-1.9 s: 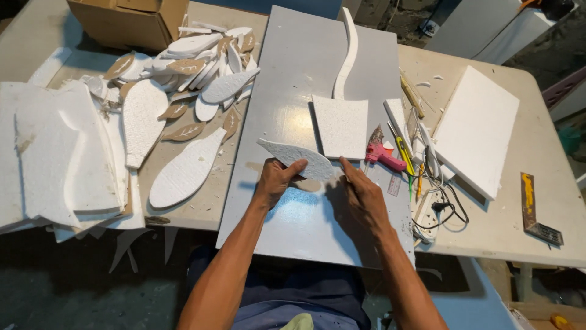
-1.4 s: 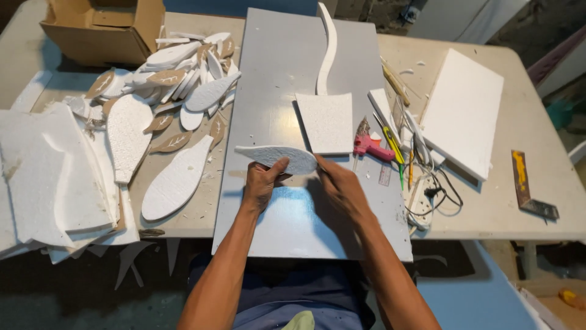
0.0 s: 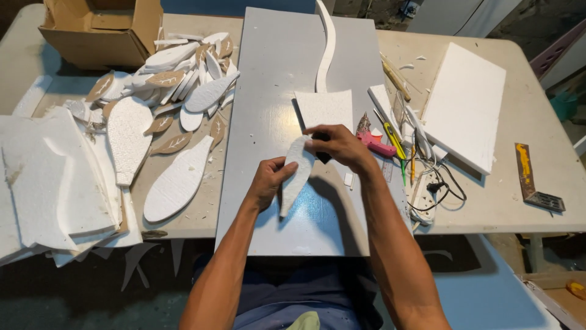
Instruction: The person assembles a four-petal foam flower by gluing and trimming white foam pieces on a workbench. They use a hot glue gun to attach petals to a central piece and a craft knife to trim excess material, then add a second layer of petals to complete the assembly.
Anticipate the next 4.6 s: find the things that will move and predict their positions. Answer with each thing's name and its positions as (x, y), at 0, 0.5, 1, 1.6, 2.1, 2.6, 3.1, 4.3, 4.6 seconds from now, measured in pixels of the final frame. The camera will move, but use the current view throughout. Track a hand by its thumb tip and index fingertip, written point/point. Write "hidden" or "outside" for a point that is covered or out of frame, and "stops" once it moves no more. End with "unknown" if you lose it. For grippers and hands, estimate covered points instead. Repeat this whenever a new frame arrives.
white foam petal: (298, 172) (285, 156) (300, 170) (298, 167) (297, 172) (292, 163) (298, 169) (300, 176) (313, 142)
dark sandpaper piece: (322, 149) (297, 180) (296, 116) (313, 131) (319, 134) (325, 137) hidden (307, 129) (353, 129)
left hand: (299, 165)/(303, 166) (289, 149)/(290, 157) (305, 167)/(300, 177) (301, 163)/(301, 169) (298, 162)/(300, 168) (296, 158)/(298, 162) (299, 164)/(300, 172) (304, 171)/(300, 175) (263, 143)/(284, 144)
right hand: (304, 147)/(304, 134) (294, 183)/(301, 170) (300, 120)/(288, 105) (323, 142)/(307, 133) (299, 146)/(286, 136) (331, 138)/(317, 131) (313, 136)/(307, 139) (313, 125)/(305, 128) (339, 133)/(346, 121)

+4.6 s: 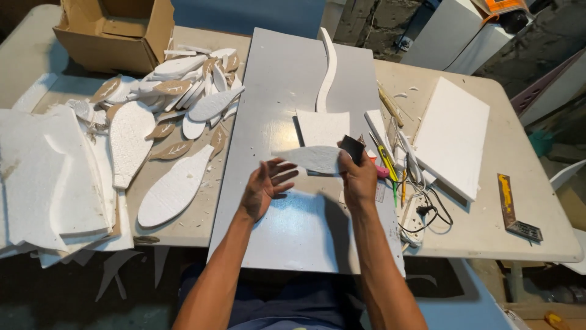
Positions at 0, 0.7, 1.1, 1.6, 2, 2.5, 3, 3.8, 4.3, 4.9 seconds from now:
white foam petal: (313, 159) (318, 179) (288, 164) (310, 163) (297, 175) (303, 174) (297, 189) (264, 162) stops
white foam petal: (214, 105) (214, 105) (214, 105) (214, 105) (223, 100) (242, 113) (267, 164) (269, 170) (265, 169) (274, 178)
dark sandpaper piece: (352, 148) (346, 172) (343, 185) (338, 194) (334, 200) (334, 200) (334, 200) (325, 197) (299, 182) hidden
left hand: (266, 155)/(285, 158) (298, 177)/(295, 191) (284, 167)/(282, 161) (298, 170)/(296, 177) (216, 120)/(214, 107) (230, 109)/(232, 116) (272, 165)/(274, 141) (276, 172)/(269, 170) (273, 166)/(267, 171) (282, 177)/(277, 161)
right hand: (339, 151)/(345, 141) (269, 176)/(255, 155) (346, 187)/(342, 180) (302, 168)/(303, 167) (297, 180)/(296, 184) (307, 176)/(303, 172) (275, 197)/(289, 190) (325, 198)/(337, 181) (298, 181)/(297, 175) (270, 144)/(261, 129)

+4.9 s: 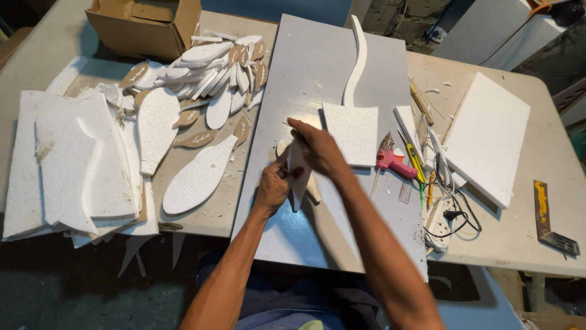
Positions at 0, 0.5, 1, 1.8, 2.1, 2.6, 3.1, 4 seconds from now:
white foam petal: (299, 172) (304, 169) (311, 170) (313, 171) (310, 173) (311, 170) (325, 141) (302, 167)
left hand: (306, 171)/(301, 154) (309, 170)/(306, 162) (308, 174)/(306, 160) (309, 172)/(308, 156) (307, 171)/(307, 152) (306, 170)/(304, 150) (295, 163)/(291, 148) (297, 164)/(296, 167)
right hand: (296, 136)/(287, 121) (323, 140)/(295, 135) (333, 139)/(312, 138) (325, 151)/(319, 134) (320, 144)/(300, 134) (335, 152)/(319, 138) (352, 143)/(358, 136) (343, 173)/(324, 154)

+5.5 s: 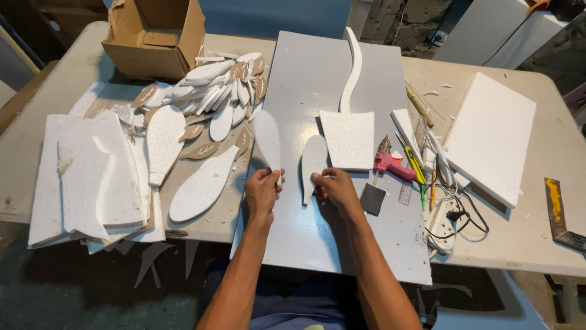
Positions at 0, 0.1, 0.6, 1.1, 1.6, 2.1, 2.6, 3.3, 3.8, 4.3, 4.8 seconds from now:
white foam petal: (313, 165) (321, 159) (334, 174) (339, 174) (338, 175) (333, 179) (287, 201) stops
white foam petal: (267, 142) (270, 140) (257, 137) (258, 144) (257, 146) (264, 150) (283, 131) (305, 136) (299, 139) (299, 140) (287, 134)
pink hot glue gun: (388, 162) (388, 162) (388, 162) (388, 162) (388, 162) (388, 162) (386, 161) (377, 154) (351, 169) (351, 168) (360, 170)
left hand: (279, 173)/(276, 170) (280, 171)/(276, 169) (287, 153)/(283, 154) (296, 156)/(287, 156) (297, 157)/(287, 158) (305, 167)/(295, 164) (295, 168)/(291, 163) (309, 176)/(307, 170) (309, 178)/(308, 170) (310, 177)/(309, 168) (305, 170)/(302, 165)
right hand: (313, 176)/(320, 178) (320, 169)/(327, 171) (318, 172)/(324, 176) (323, 172)/(327, 177) (323, 172)/(328, 179) (318, 176)/(316, 180) (398, 177)/(403, 157) (367, 162)/(369, 158) (351, 173)/(352, 178) (350, 169)/(350, 176) (358, 171)/(360, 176)

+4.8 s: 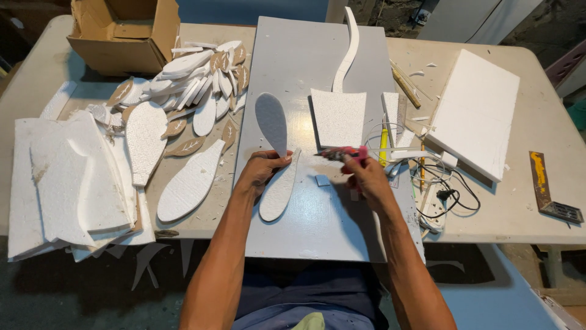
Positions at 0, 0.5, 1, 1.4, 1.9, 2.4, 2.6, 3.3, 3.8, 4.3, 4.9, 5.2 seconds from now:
white foam petal: (278, 191) (295, 192) (312, 180) (311, 179) (311, 177) (312, 186) (312, 187) (295, 198) (288, 198) stops
white foam petal: (272, 124) (267, 128) (248, 110) (253, 109) (257, 109) (251, 120) (251, 123) (275, 121) stops
pink hot glue gun: (348, 156) (365, 161) stops
left hand: (293, 160)/(290, 154) (301, 157)/(295, 153) (278, 134)/(284, 135) (286, 137)/(287, 136) (286, 137)/(287, 138) (283, 144)/(283, 152) (282, 146)/(281, 154) (282, 148)/(279, 149) (284, 144)/(284, 135) stops
right hand: (346, 157)/(349, 162) (294, 173)/(313, 161) (308, 175)/(307, 158) (307, 175)/(306, 158) (308, 174)/(306, 159) (306, 176)/(304, 162) (308, 176)/(305, 163) (295, 178)/(297, 172) (279, 179)/(293, 170) stops

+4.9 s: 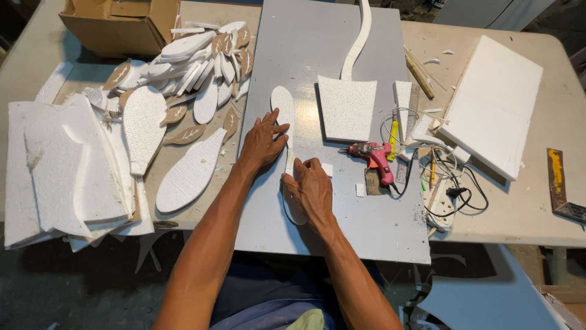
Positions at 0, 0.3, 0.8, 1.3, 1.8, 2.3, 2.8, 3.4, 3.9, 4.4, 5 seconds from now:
small white foam square: (327, 170) (327, 170) (327, 170) (327, 170) (327, 170) (327, 170) (292, 141) (309, 130) (355, 188) (378, 218) (378, 218)
left hand: (286, 137)/(289, 125) (286, 138)/(289, 126) (288, 154)/(290, 128) (293, 158)/(289, 128) (293, 159)/(290, 131) (292, 160)/(288, 135) (293, 159)/(289, 134) (292, 160)/(289, 135) (291, 160)/(284, 138) (290, 161)/(286, 132) (292, 160)/(288, 134)
right hand: (283, 173)/(295, 163) (284, 173)/(296, 164) (286, 172)/(296, 164) (300, 183)/(301, 167) (294, 186)/(297, 171) (322, 178)/(324, 164) (293, 142)/(296, 134) (307, 129)/(312, 127) (361, 199)/(356, 197) (390, 219)/(391, 212) (287, 195)/(292, 181)

